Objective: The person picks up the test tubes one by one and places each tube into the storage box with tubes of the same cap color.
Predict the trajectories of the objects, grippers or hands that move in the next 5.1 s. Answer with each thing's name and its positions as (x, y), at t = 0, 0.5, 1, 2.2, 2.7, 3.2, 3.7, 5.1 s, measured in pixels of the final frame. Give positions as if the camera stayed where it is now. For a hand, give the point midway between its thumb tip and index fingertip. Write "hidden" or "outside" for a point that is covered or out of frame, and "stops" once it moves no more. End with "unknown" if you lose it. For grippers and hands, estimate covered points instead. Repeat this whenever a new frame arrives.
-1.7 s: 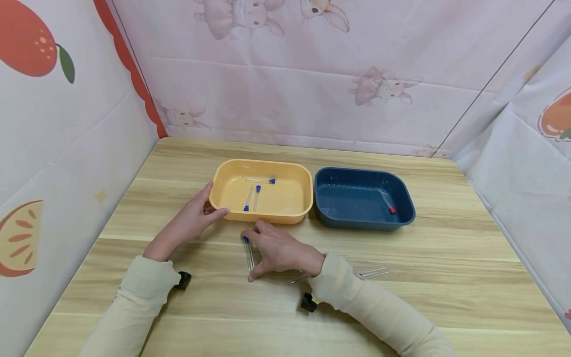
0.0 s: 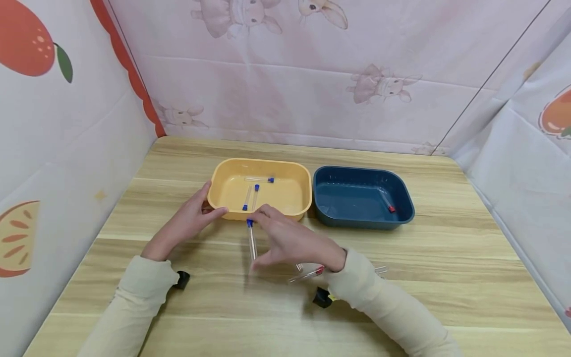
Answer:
clear test tube with blue cap: (252, 240) (263, 214) (272, 193) (276, 173) (271, 181) (269, 187) (266, 193) (265, 196)
right hand: (245, 242) (256, 217) (265, 197) (269, 177) (265, 182) (263, 187) stops

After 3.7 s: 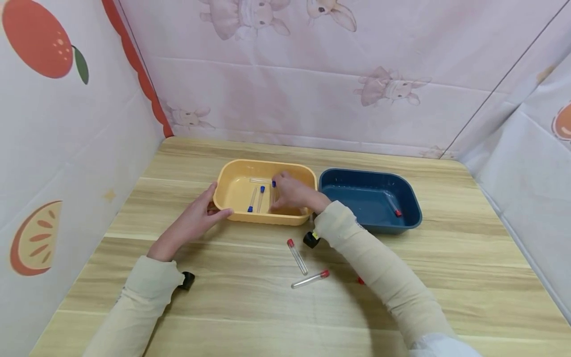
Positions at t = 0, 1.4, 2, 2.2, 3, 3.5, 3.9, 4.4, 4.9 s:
right hand: (266, 194) (266, 191) (282, 182) (290, 181) (324, 179) (352, 187) (368, 193) (387, 198) (402, 203)

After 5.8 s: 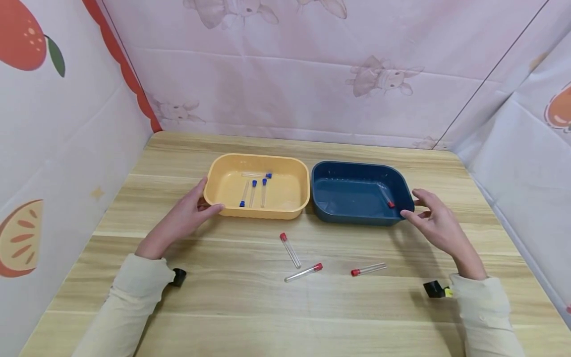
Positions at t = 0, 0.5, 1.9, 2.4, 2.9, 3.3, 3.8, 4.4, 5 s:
left hand: (211, 189) (212, 188) (249, 213) (277, 234) (284, 239) (286, 245) stops

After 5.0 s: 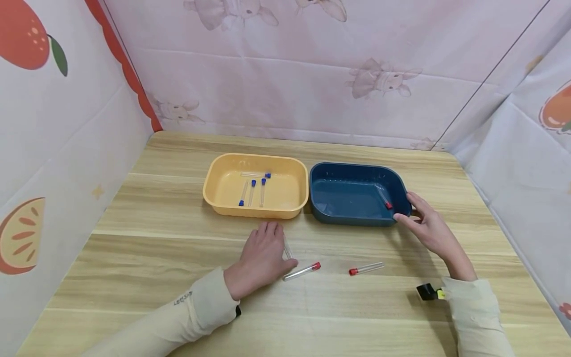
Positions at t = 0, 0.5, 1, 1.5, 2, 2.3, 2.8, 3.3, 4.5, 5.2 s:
clear test tube with red cap: (286, 246) (285, 244) (283, 243) (296, 236) (320, 214) (333, 204) (351, 189) (364, 185) (371, 193) (370, 195)
left hand: (286, 244) (284, 245) (283, 245) (296, 237) (319, 215) (333, 205) (350, 191) (363, 187) (369, 196) (368, 197)

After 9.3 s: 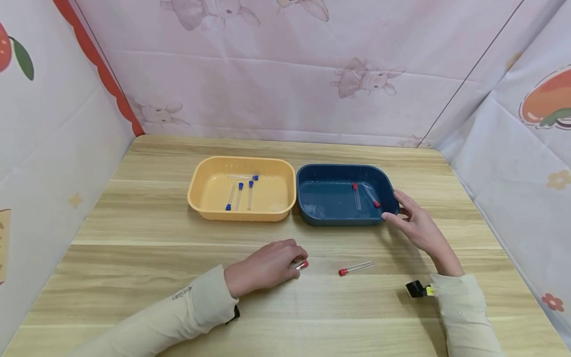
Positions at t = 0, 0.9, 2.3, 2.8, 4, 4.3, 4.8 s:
clear test tube with red cap: (294, 270) (293, 272) (292, 270) (292, 269) (325, 251) (340, 234) (347, 209)
left hand: (301, 266) (300, 261) (295, 272) (293, 272) (326, 254) (340, 237) (347, 211)

